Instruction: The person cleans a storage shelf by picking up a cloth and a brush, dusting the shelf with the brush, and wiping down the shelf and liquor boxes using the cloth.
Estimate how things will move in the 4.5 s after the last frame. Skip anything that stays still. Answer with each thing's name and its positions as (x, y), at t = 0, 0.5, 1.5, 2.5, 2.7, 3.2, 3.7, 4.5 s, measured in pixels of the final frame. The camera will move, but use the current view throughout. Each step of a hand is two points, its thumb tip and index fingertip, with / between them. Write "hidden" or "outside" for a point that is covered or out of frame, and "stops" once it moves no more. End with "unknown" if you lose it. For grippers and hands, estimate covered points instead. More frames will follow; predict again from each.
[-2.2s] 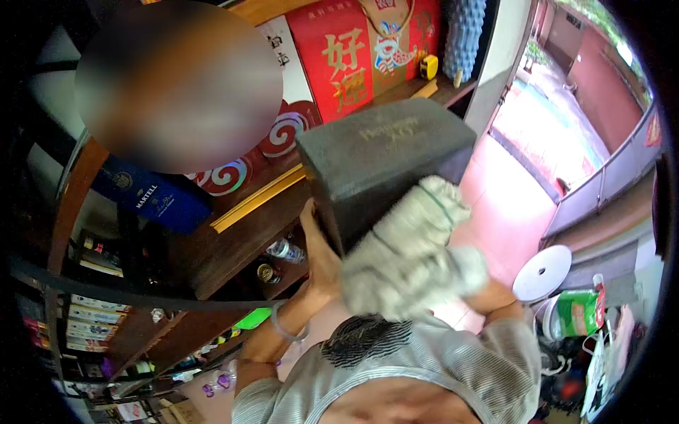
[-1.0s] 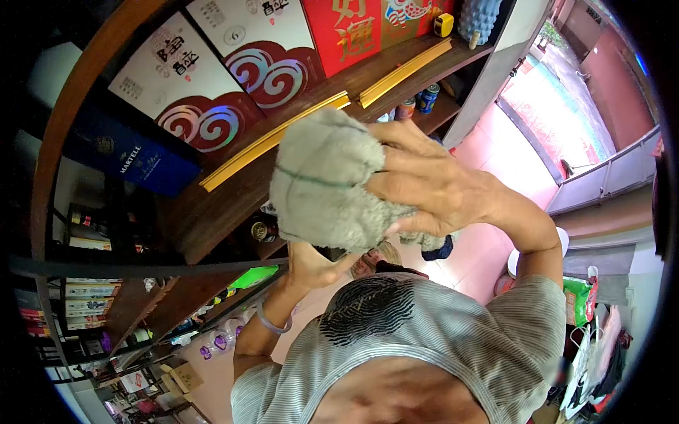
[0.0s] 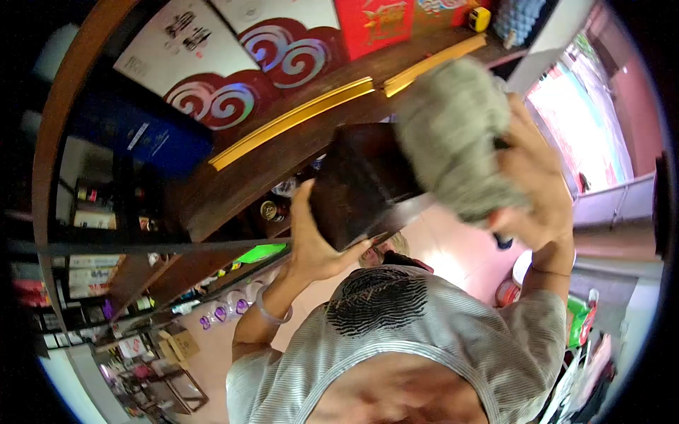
grey-green cloth with blue trim: (454, 138) (462, 148) (355, 243) (397, 103) (404, 107) (456, 81) (196, 185) (203, 117)
dark Hennessy XO box: (366, 185) (348, 179) (203, 173) (189, 240) (194, 233) (203, 207) (166, 179) (184, 140)
long gold strip: (289, 117) (289, 117) (289, 117) (285, 126) (297, 112) (384, 53) stops
left hand: (363, 242)/(311, 181) (353, 254)/(283, 188) (228, 251)/(208, 223) (220, 299)/(182, 274) (220, 292)/(183, 270) (217, 254)/(188, 233) (221, 205)/(203, 178) (230, 172)/(170, 170)
right hand: (473, 220)/(481, 162) (479, 108)/(457, 97) (327, 198)/(310, 216) (352, 100)/(354, 97) (379, 85)/(379, 80) (444, 47)/(454, 45) (177, 177)/(156, 127) (196, 126)/(171, 92)

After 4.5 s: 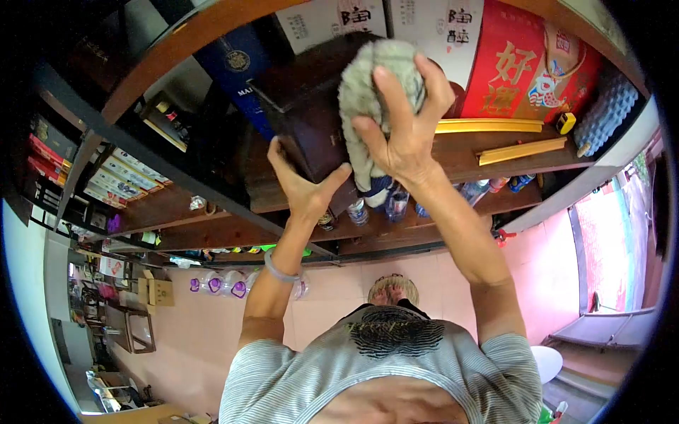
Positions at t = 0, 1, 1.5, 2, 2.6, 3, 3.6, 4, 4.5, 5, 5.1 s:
grey-green cloth with blue trim: (377, 111) (382, 174) (395, 151) (395, 172) (369, 205) (277, 166) (332, 183) (385, 224) (373, 210) (353, 195) (350, 191)
dark Hennessy XO box: (313, 117) (323, 121) (310, 119) (295, 127) (262, 157) (232, 133) (247, 177) (277, 160) (282, 138) (264, 135) (258, 133)
left hand: (344, 167)/(282, 135) (319, 171)/(275, 131) (284, 159)/(285, 122) (285, 145)/(211, 122) (236, 189)/(210, 129) (203, 233)/(188, 167) (178, 241)/(172, 187) (270, 140)/(227, 108) (336, 82)/(261, 80) (311, 81)/(239, 82) (315, 82)/(239, 83)
right hand: (356, 113)/(371, 75) (370, 190)/(363, 183) (392, 99)/(401, 77) (377, 140)/(372, 117) (355, 199)/(348, 166) (265, 213)/(253, 152) (311, 151)/(316, 131) (366, 203)/(362, 182) (345, 186)/(360, 153) (319, 164)/(333, 136) (318, 163)/(334, 135)

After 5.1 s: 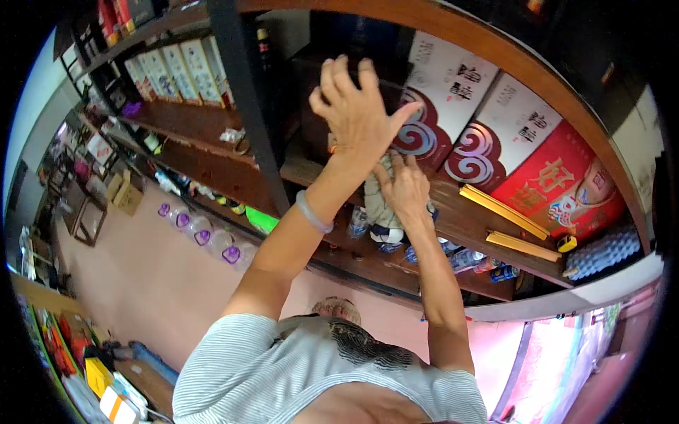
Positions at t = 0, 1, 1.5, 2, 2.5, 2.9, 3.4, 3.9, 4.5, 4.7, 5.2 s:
grey-green cloth with blue trim: (382, 204) (481, 280) (481, 305) (469, 298) (494, 331) (458, 335) (540, 270) (487, 196) (470, 155) (433, 212) (437, 238)
dark Hennessy XO box: hidden outside outside (563, 27) (574, 244) (548, 270) (517, 224) (442, 156) (461, 131) (429, 152) (444, 165)
right hand: (371, 167)/(394, 152) (519, 262)/(510, 240) (512, 291)/(505, 268) (500, 282)/(496, 260) (546, 330)/(551, 294) (514, 311)/(506, 282) (521, 276)/(560, 265) (458, 211)/(498, 192) (444, 177)/(477, 155) (402, 221)/(407, 211) (409, 243)/(408, 240)

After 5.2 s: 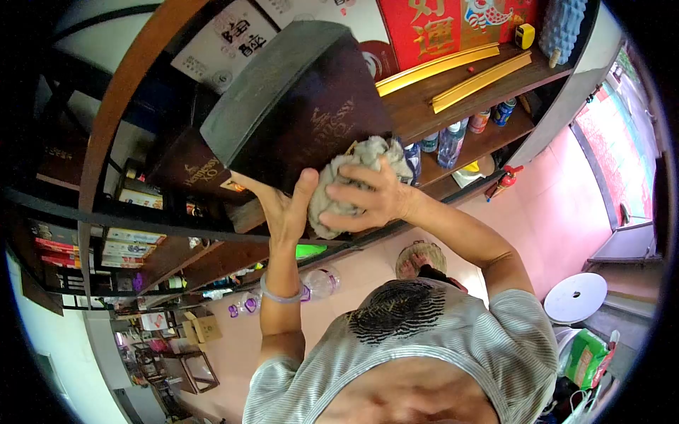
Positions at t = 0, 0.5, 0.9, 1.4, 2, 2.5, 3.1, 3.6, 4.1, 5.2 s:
grey-green cloth with blue trim: (355, 180) (371, 86) (412, 144) (270, 127) (341, 3) (222, 134) (267, 146) (315, 2) (204, 161) (402, 155)
dark Hennessy XO box: (297, 117) (289, 120) (303, 122) (364, 192) (323, 125) (308, 138) (278, 138) (310, 114) (300, 152) (321, 90)
left hand: (309, 169)/(240, 157) (307, 175)/(242, 161) (315, 187)/(269, 156) (331, 213)/(296, 184) (332, 198)/(251, 166) (316, 182)/(248, 151) (314, 182)/(224, 156) (313, 170)/(242, 142) (313, 173)/(240, 146) (307, 152)/(232, 157)
right hand: (338, 207)/(322, 215) (361, 58)/(365, 18) (359, 58)/(349, 58) (245, 122)/(244, 130) outside (202, 148)/(196, 128) (306, 173)/(261, 155) (364, 36)/(286, 11) (184, 176)/(174, 135) (379, 128)/(397, 94)

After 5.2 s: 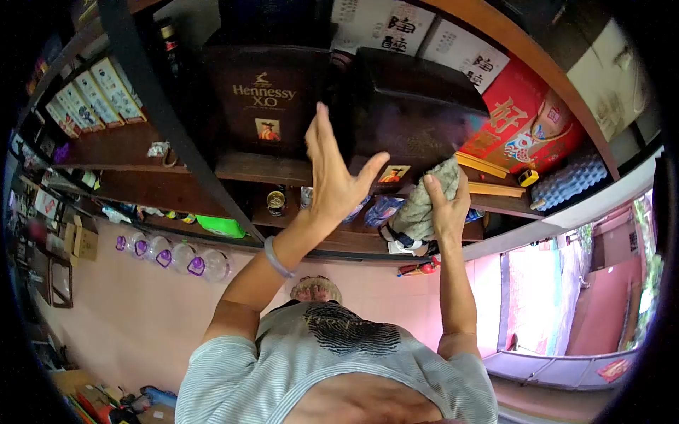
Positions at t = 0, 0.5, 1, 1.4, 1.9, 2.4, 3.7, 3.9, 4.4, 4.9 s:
grey-green cloth with blue trim: (424, 207) (407, 204) (396, 191) (410, 204) (369, 213) (358, 108) (486, 257) (485, 268) (482, 274) (532, 271)
dark Hennessy XO box: (414, 122) (402, 112) (388, 109) stops
dark Hennessy XO box: hidden hidden hidden hidden hidden hidden (582, 6) outside hidden (620, 199)
left hand: (381, 158)/(320, 109) (343, 173)/(325, 171) (333, 156)/(322, 163) (357, 189)/(347, 197) (357, 206)/(359, 190) (310, 200)/(316, 193) unknown
right hand: (427, 178)/(447, 163) (415, 171)/(436, 161) (399, 159)/(423, 150) (420, 178)/(430, 163) (359, 242)/(381, 172) (357, 138)/(325, 122) (491, 258)/(503, 229) (488, 270)/(501, 244) (485, 275)/(501, 251) (588, 286)/(586, 245)

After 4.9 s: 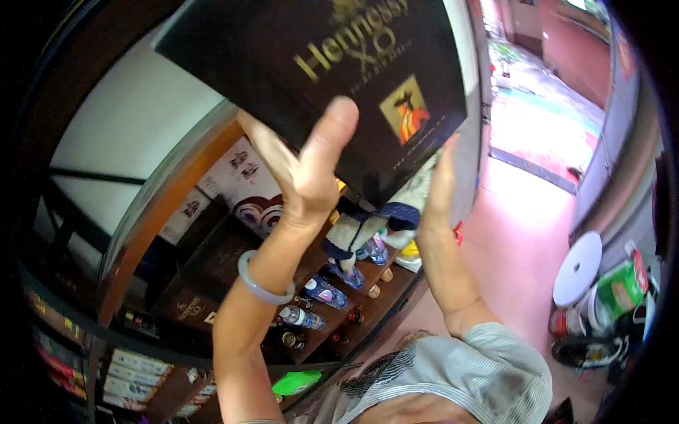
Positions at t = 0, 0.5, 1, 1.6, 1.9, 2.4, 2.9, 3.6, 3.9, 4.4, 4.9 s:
grey-green cloth with blue trim: (387, 217) (444, 254) (450, 174) (337, 217) (334, 235) (420, 207) (344, 241) (360, 227) (378, 220) (353, 204) (318, 232)
dark Hennessy XO box: (339, 79) (405, 148) (384, 221) (366, 274) (388, 272) (381, 265) (359, 285) (356, 274) (346, 261) (338, 257) (376, 244)
left hand: (331, 120)/(293, 80) (398, 199)/(343, 147) (374, 266)/(339, 222) (363, 291)/(340, 247) (377, 299)/(353, 256) (368, 307)/(332, 266) (372, 302)/(334, 264) (364, 304)/(325, 266) (348, 304)/(309, 267) (340, 268)/(311, 244) (344, 282)/(317, 258)
right hand: (453, 136)/(411, 123) (464, 195)/(436, 189) (477, 157)/(456, 147) (367, 254)/(349, 223) (348, 257)/(337, 228) (408, 201)/(412, 186) (353, 233)/(345, 203) (378, 239)/(364, 212) (398, 239)/(388, 214) (362, 251)/(362, 229) (326, 279)/(325, 257)

